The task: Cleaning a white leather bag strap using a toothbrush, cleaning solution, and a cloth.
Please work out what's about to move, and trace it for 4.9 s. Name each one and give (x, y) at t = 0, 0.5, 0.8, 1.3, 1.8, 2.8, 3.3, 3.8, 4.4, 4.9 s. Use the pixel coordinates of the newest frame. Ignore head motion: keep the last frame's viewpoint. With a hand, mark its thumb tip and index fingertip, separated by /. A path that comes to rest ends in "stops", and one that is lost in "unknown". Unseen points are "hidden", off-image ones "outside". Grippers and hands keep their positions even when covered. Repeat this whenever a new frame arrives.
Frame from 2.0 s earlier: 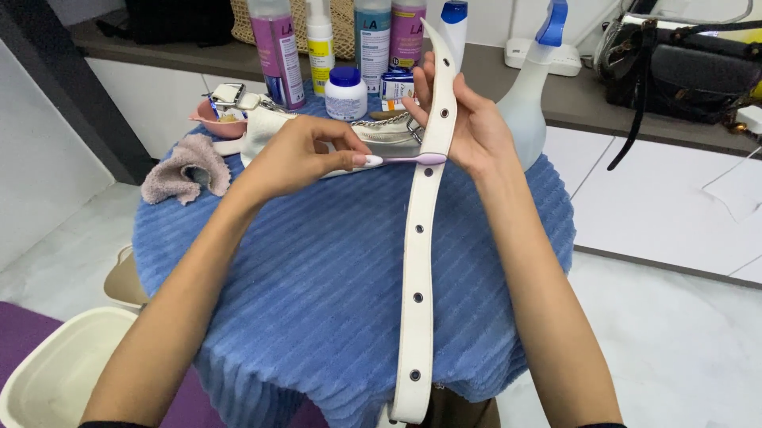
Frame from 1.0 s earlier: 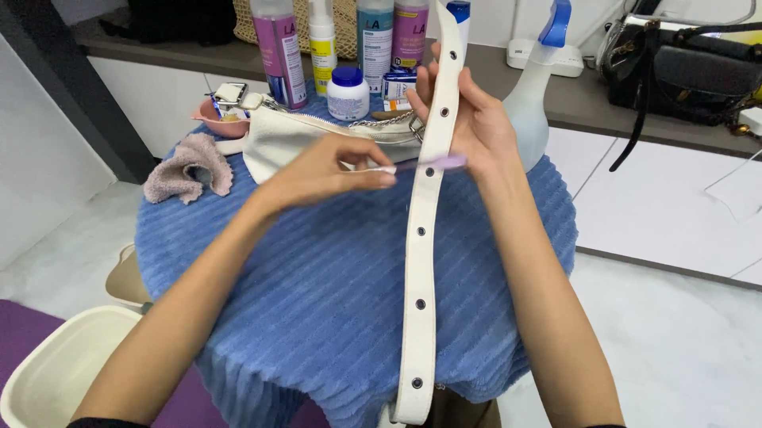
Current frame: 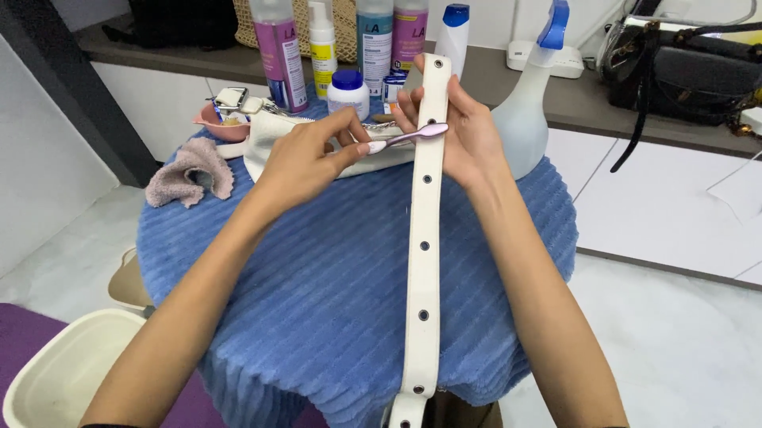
purple and white toothbrush: (383, 144) (376, 134) (373, 125) (380, 148) (376, 130) (377, 137) (380, 165) (379, 164) (415, 172) (367, 107)
left hand: (365, 145)/(358, 143) (362, 142)/(353, 145) (360, 135)/(355, 139) (365, 146)/(355, 152) (363, 138)/(356, 143) (366, 148)/(358, 152) (368, 162)/(360, 164) (369, 168)/(362, 170) (424, 219)/(416, 222) (357, 121)/(359, 120)
right hand: (446, 73)/(413, 58) (449, 72)/(417, 56) (448, 72)/(414, 56) (439, 78)/(405, 63) (442, 78)/(409, 61) (455, 73)/(421, 55) (445, 74)/(412, 55) (438, 77)/(404, 59) (446, 77)/(407, 70) (434, 80)/(408, 89)

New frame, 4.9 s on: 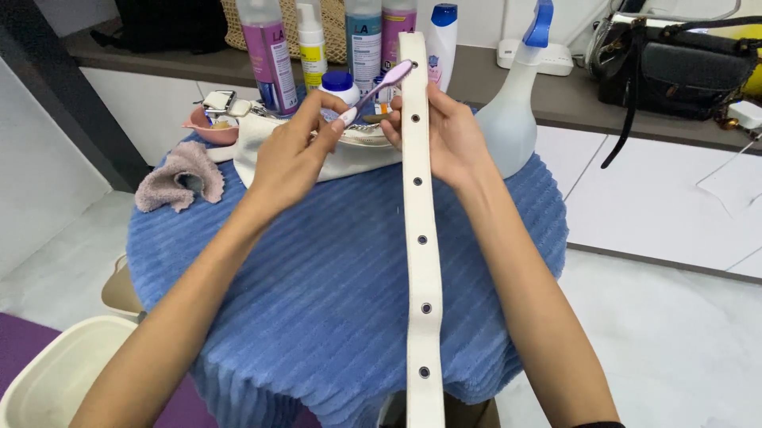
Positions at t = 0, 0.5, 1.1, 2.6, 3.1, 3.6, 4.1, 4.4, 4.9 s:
purple and white toothbrush: (356, 108) (370, 144) (371, 149) (369, 139) (372, 172) (368, 137) (372, 135) (411, 174) (376, 138)
white leather bag strap with eyelets: (420, 214) (419, 213) (419, 213) (425, 209) (426, 205) (424, 207) (424, 205) (417, 191) (417, 163)
left hand: (346, 122)/(349, 121) (354, 145)/(357, 141) (356, 152)/(361, 150) (364, 151)/(366, 148) (360, 172)/(370, 164) (359, 148)/(365, 138) (376, 163)/(365, 165) (416, 206)/(416, 206) (362, 147)/(361, 142)
right hand: (423, 80)/(397, 89) (425, 83)/(391, 79) (426, 82)/(392, 80) (437, 76)/(406, 62) (443, 73)/(412, 56) (433, 76)/(400, 64) (437, 73)/(410, 56) (436, 75)/(401, 68) (437, 71)/(406, 56)

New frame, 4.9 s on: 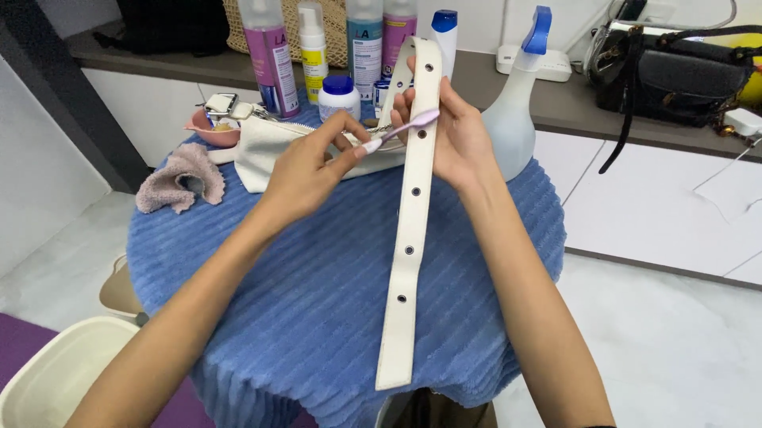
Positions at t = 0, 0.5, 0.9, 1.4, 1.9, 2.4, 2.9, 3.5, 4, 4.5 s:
purple and white toothbrush: (379, 141) (372, 140) (367, 131) (374, 166) (369, 143) (372, 157) (379, 174) (387, 145) (364, 126) (368, 162)
white leather bag strap with eyelets: (418, 166) (416, 166) (415, 166) (421, 173) (423, 166) (416, 170) (426, 153) (399, 145) (416, 141) (420, 140)
left hand: (364, 150)/(363, 146) (359, 148)/(355, 144) (353, 143)/(349, 145) (359, 163)/(356, 161) (358, 153)/(347, 156) (359, 159)/(353, 162) (365, 175)/(360, 174) (393, 175)/(380, 180) (351, 135)/(361, 125) (354, 161)/(366, 149)
right hand: (439, 76)/(408, 61) (434, 79)/(404, 63) (432, 77)/(400, 62) (442, 77)/(409, 78) (445, 77)/(411, 78) (432, 76)/(402, 71) (452, 72)/(420, 75) (424, 78)/(383, 65) (440, 72)/(399, 60) (446, 72)/(405, 59)

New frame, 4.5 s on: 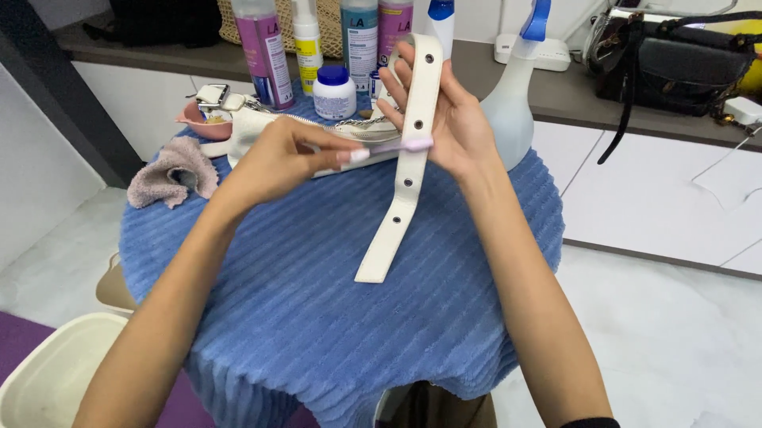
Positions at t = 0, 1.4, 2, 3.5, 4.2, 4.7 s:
purple and white toothbrush: (364, 153) (364, 155) (357, 136) (364, 116) (358, 127) (355, 126)
left hand: (350, 152)/(362, 140) (352, 151)/(360, 142) (342, 141)/(352, 131) (356, 129)/(359, 120) (348, 137)/(350, 136) (346, 136)/(351, 133)
right hand: (443, 60)/(401, 46) (423, 67)/(384, 57) (441, 59)/(400, 50) (439, 59)/(387, 57) (450, 59)/(410, 39) (462, 59)/(425, 34)

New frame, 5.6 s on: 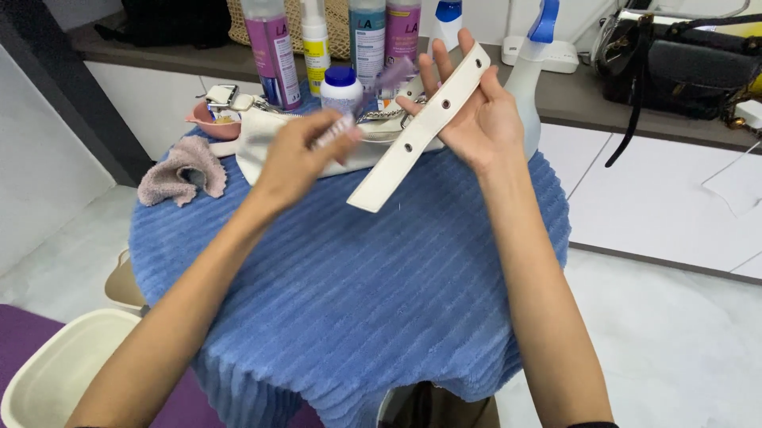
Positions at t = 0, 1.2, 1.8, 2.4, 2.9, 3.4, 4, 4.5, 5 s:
purple and white toothbrush: (360, 108) (370, 129) (365, 142) (366, 151) (367, 155) (232, 176) (232, 223) stops
white leather bag strap with eyelets: (436, 117) (417, 118) (427, 112) (441, 113) (464, 91) (446, 112) (409, 168) (397, 171) (386, 164)
pink and grey cloth: (182, 170) (182, 170) (182, 170) (182, 170) (182, 170) (189, 171) (194, 173) (150, 149) (327, 269)
left hand: (364, 137)/(359, 147) (354, 136)/(353, 131) (351, 143)/(350, 142) (353, 149)/(354, 146) (353, 152)/(356, 141) (228, 187)/(221, 179) (205, 173)/(205, 169) (125, 133)/(137, 149) (354, 262)/(326, 222)
right hand: (490, 61)/(461, 32) (446, 65)/(402, 64) (465, 61)/(425, 59) (480, 65)/(446, 60) (476, 71)/(448, 66) (453, 68)/(426, 75) (407, 190)/(410, 141) (393, 235)/(395, 145) (352, 237)/(399, 152)

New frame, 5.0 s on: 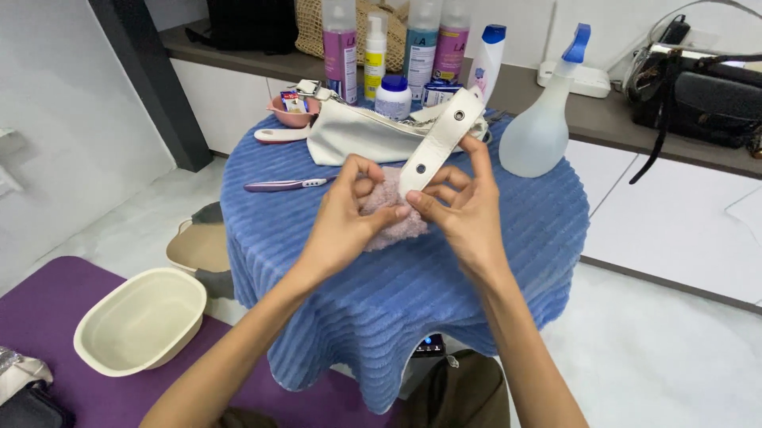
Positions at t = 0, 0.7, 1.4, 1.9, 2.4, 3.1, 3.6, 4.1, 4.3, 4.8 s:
white leather bag strap with eyelets: (441, 140) (444, 151) (461, 153) (452, 157) (441, 162) (446, 195) (458, 207) (470, 207) (461, 189) (467, 181)
pink and grey cloth: (391, 212) (381, 193) (435, 209) (432, 219) (455, 219) (448, 196) (458, 200) (473, 218) (479, 233) (478, 228)
left hand: (407, 215)/(387, 184) (381, 190)/(402, 188) (439, 205)/(434, 223) (441, 193)/(433, 224) (454, 217)/(458, 209) (431, 172)/(440, 192) (449, 167)/(463, 178) (465, 189)/(475, 207) (481, 225)/(480, 230) (485, 214)/(478, 226)
right hand: (408, 195)/(450, 133) (432, 188)/(453, 157) (426, 250)/(422, 242) (436, 244)/(434, 255) (445, 240)/(438, 235) (445, 242)/(429, 256) (464, 254)/(449, 282) (478, 275)/(458, 295) (481, 270)/(462, 288) (482, 275)/(468, 291)

